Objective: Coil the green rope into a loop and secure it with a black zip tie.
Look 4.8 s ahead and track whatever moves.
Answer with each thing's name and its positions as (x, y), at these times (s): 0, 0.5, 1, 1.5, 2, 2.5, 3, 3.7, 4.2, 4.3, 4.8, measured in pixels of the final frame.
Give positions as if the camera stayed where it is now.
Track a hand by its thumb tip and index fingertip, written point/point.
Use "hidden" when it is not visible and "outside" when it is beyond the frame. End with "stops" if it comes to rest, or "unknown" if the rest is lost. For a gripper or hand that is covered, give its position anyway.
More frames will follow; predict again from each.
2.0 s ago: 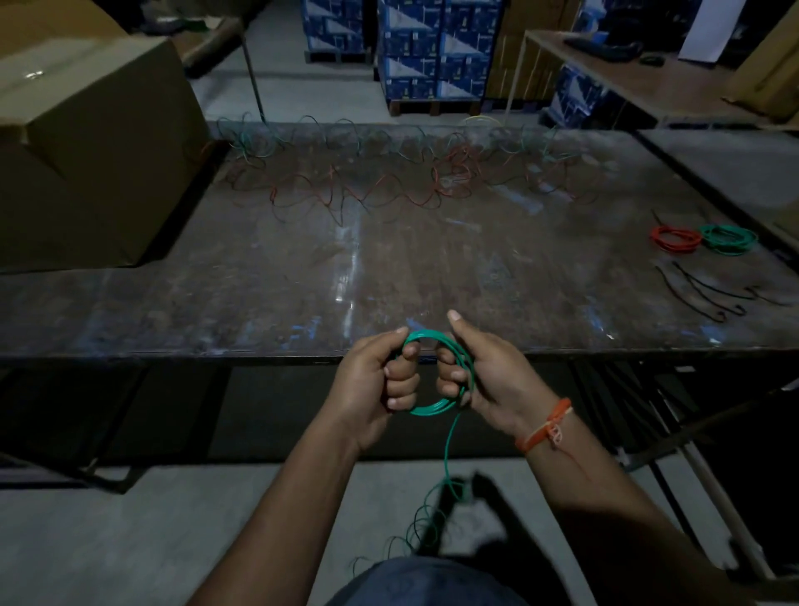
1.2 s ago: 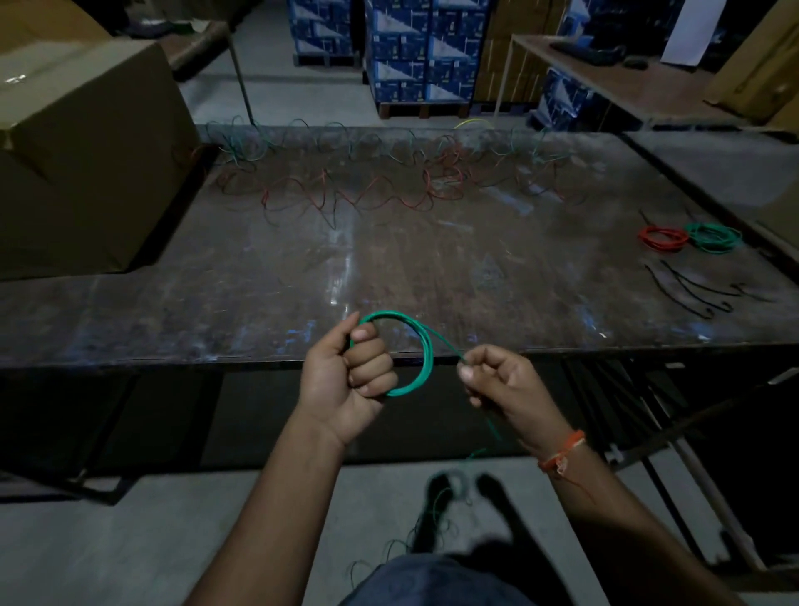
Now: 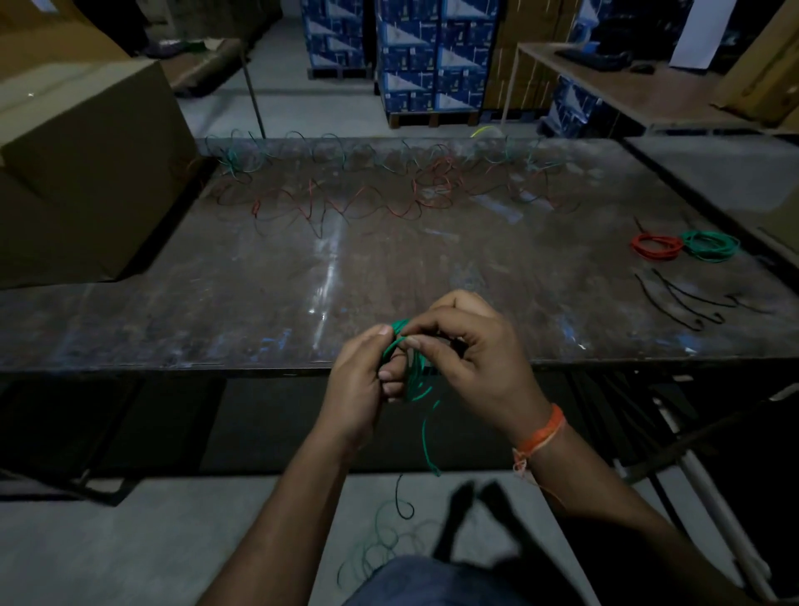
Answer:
green rope coil: (407, 360) (508, 364) (459, 315) (468, 326) (491, 343) (389, 292) (337, 271) (343, 286) (428, 302) (448, 306) (468, 313)
left hand: (388, 326)/(403, 349) (490, 324)/(493, 353) (430, 279)/(452, 308) (448, 289)/(471, 318) (467, 299)/(487, 329) (359, 260)/(370, 272) (316, 246)/(331, 258) (324, 258)/(339, 284) (405, 262)/(412, 286) (427, 269)/(433, 292) (434, 285)/(448, 294)
right hand: (413, 337)/(407, 331) (518, 350)/(520, 338) (537, 309)/(545, 316) (535, 331)/(537, 328) (504, 345)/(515, 336) (462, 352)/(464, 344) (367, 331)/(366, 335) (353, 254)/(349, 250) (440, 254)/(423, 291) (458, 258)/(450, 298) (510, 318)/(504, 344)

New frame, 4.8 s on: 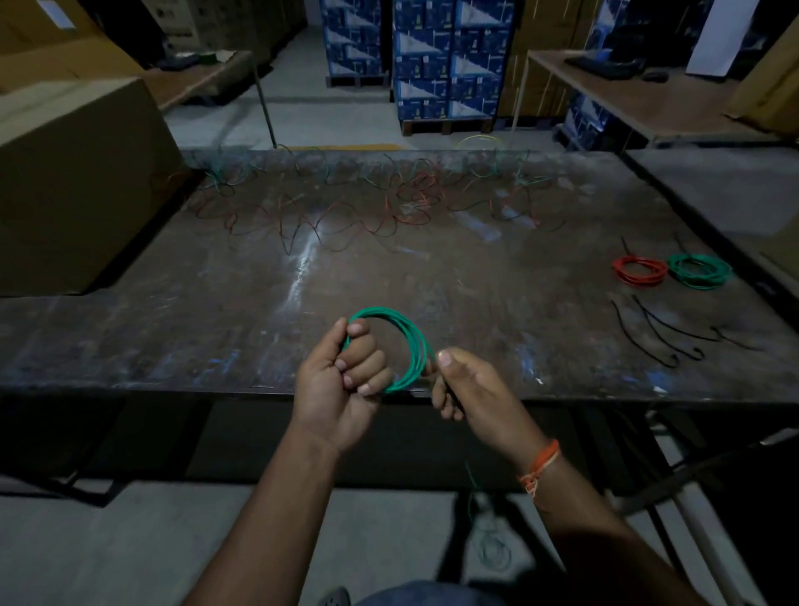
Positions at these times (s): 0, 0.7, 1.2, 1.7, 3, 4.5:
green rope coil: (387, 350) (326, 342) (338, 362) (344, 376) (281, 353) (345, 366)
left hand: (351, 320)/(357, 332) (299, 316)/(315, 321) (324, 338)/(344, 362) (313, 335)/(339, 356) (242, 328)/(251, 340) (347, 349)/(347, 377)
right hand: (436, 355)/(430, 383) (400, 404)/(391, 401) (354, 344)/(344, 338) (361, 325)/(350, 362) (414, 407)/(411, 404) (370, 350)/(369, 350)

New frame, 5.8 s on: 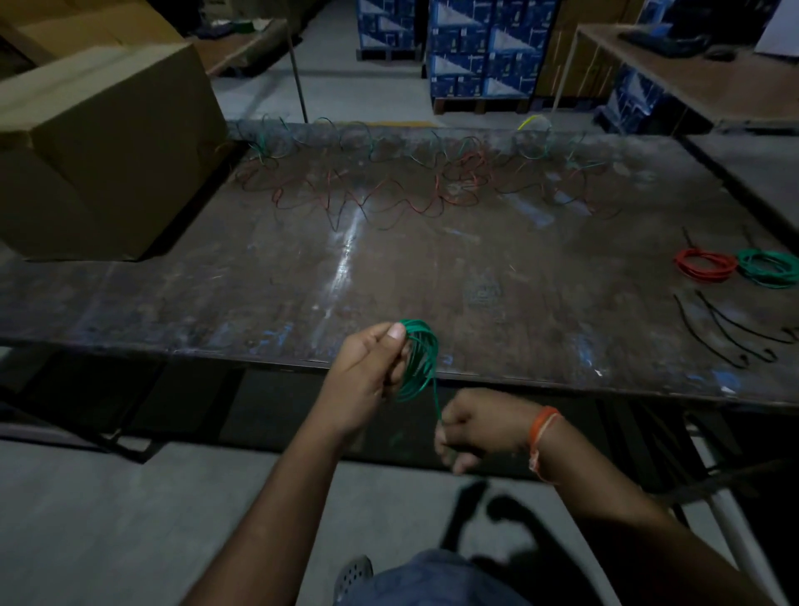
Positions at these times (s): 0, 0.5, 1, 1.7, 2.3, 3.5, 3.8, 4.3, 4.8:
green rope coil: (413, 360) (399, 374) (414, 393) (350, 326) (329, 316) (550, 266) (539, 259) (499, 248) (416, 227)
left hand: (404, 328)/(404, 356) (385, 331)/(389, 362) (405, 344)/(405, 375) (316, 299)/(325, 308) (340, 299)/(347, 321) (536, 227)/(543, 252) (525, 224)/(538, 245) (491, 218)/(494, 233) (388, 218)/(396, 217)
right hand: (449, 431)/(448, 454) (451, 385)/(452, 391) (442, 347)/(428, 351) (408, 399)/(413, 410) (354, 354)/(357, 361) (567, 229)/(546, 257) (552, 216)/(541, 253) (513, 211)/(503, 244) (501, 281)/(501, 272)

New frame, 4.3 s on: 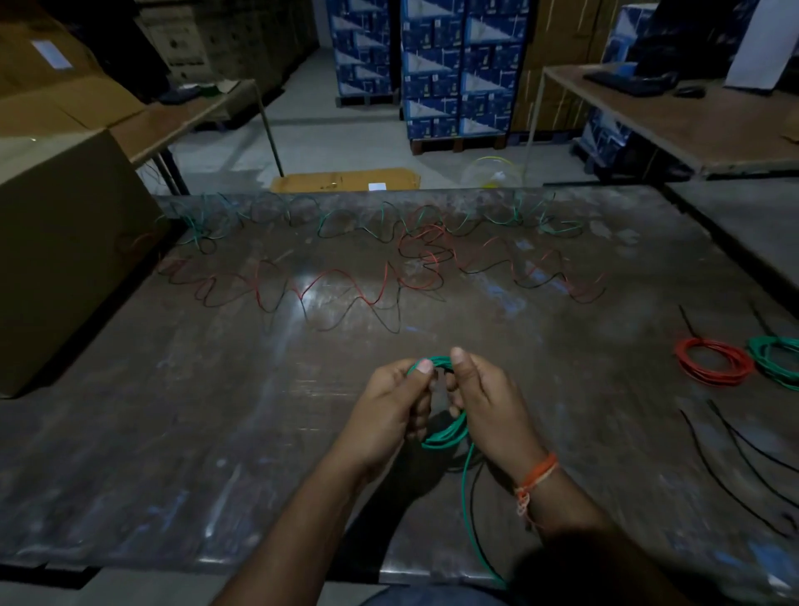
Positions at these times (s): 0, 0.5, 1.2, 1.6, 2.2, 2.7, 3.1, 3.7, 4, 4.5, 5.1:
green rope coil: (439, 402) (339, 359) (381, 378) (397, 390) (399, 389) (401, 397) (410, 394) (371, 368) (339, 352) (336, 356) (367, 385)
left hand: (427, 360)/(429, 388) (306, 346)/(310, 353) (373, 353)/(379, 375) (387, 355)/(390, 388) (372, 349)/(381, 372) (381, 365)/(398, 381) (399, 352)/(400, 379) (337, 340)/(344, 352) (305, 332)/(311, 341) (312, 335)/(329, 351) (362, 359)/(367, 391)
right hand: (455, 348)/(448, 388) (454, 424)/(452, 418) (389, 389)/(380, 387) (405, 349)/(399, 343) (424, 343)/(409, 369) (423, 342)/(421, 377) (427, 344)/(425, 376) (425, 401)/(423, 411) (417, 421)/(417, 429) (367, 441)/(356, 448) (378, 340)/(380, 355)

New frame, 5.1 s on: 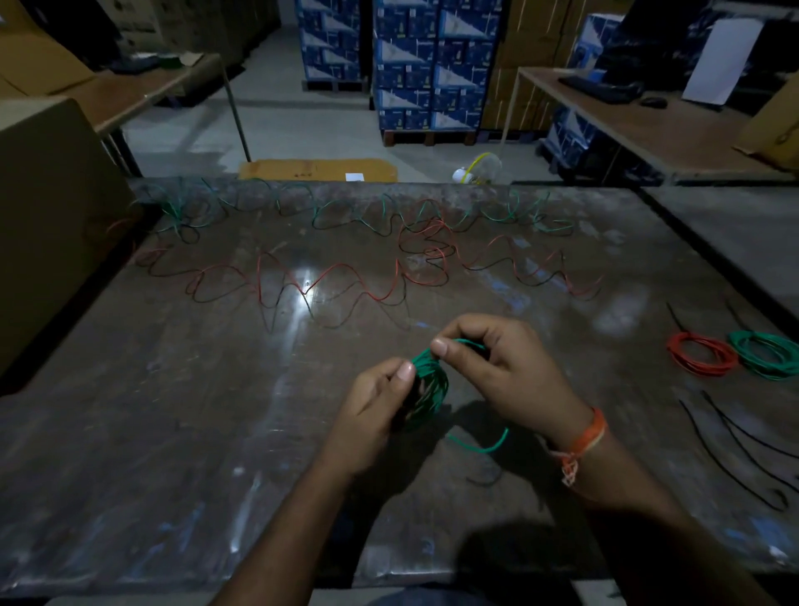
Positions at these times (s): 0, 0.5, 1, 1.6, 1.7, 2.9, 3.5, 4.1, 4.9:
green rope coil: (422, 389) (365, 397) (338, 382) (345, 380) (348, 381) (358, 412) (483, 449) (620, 409) (627, 394)
left hand: (413, 361)/(421, 394) (341, 353)/(343, 380) (315, 353)/(307, 366) (320, 355)/(320, 366) (322, 354)/(325, 367) (328, 388)/(326, 403) (463, 420)/(475, 418) (582, 378)/(598, 390) (613, 360)/(618, 370)
right hand: (434, 342)/(435, 357) (445, 365)/(436, 362) (393, 448)/(381, 447) (391, 425)/(400, 430) (385, 420)/(393, 426) (421, 409)/(419, 415) (525, 417)/(504, 412) (659, 378)/(628, 388) (660, 377)/(634, 379)

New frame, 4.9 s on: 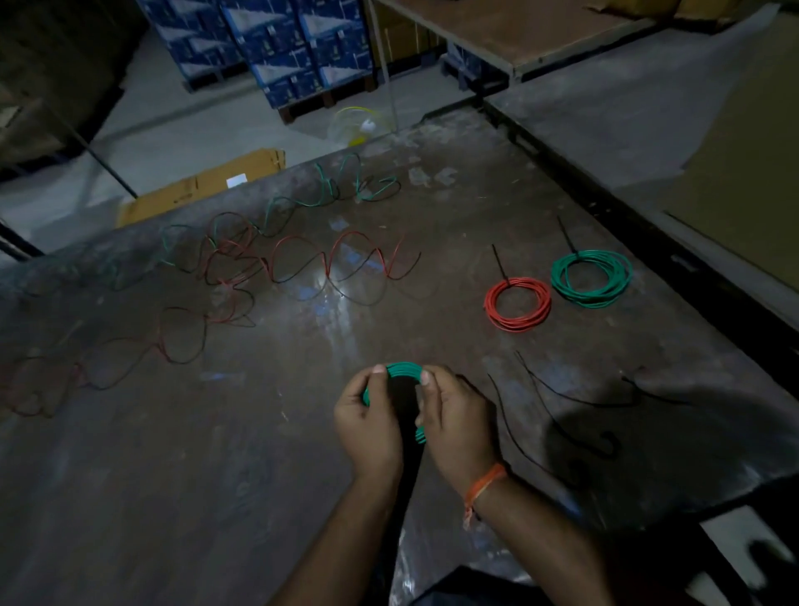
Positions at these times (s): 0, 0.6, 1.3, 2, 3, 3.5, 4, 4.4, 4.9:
green rope coil: (402, 402) (419, 404) (417, 403) (413, 402) (418, 410) (423, 417) stops
black zip tie: (519, 447) (516, 444) (503, 369) (421, 397) (419, 385) (426, 376) stops
left hand: (378, 369)/(395, 373) (392, 369)/(407, 386) (391, 368)/(405, 369) (388, 369)/(395, 383) (405, 368)/(414, 375) (413, 368)/(416, 386) (414, 369)/(415, 390) stops
right hand: (429, 372)/(419, 376) (500, 459)/(510, 444) (488, 378)/(492, 378) (432, 408)/(427, 404) (423, 405)/(409, 393) (444, 353)/(439, 351) (429, 357)/(431, 359) stops

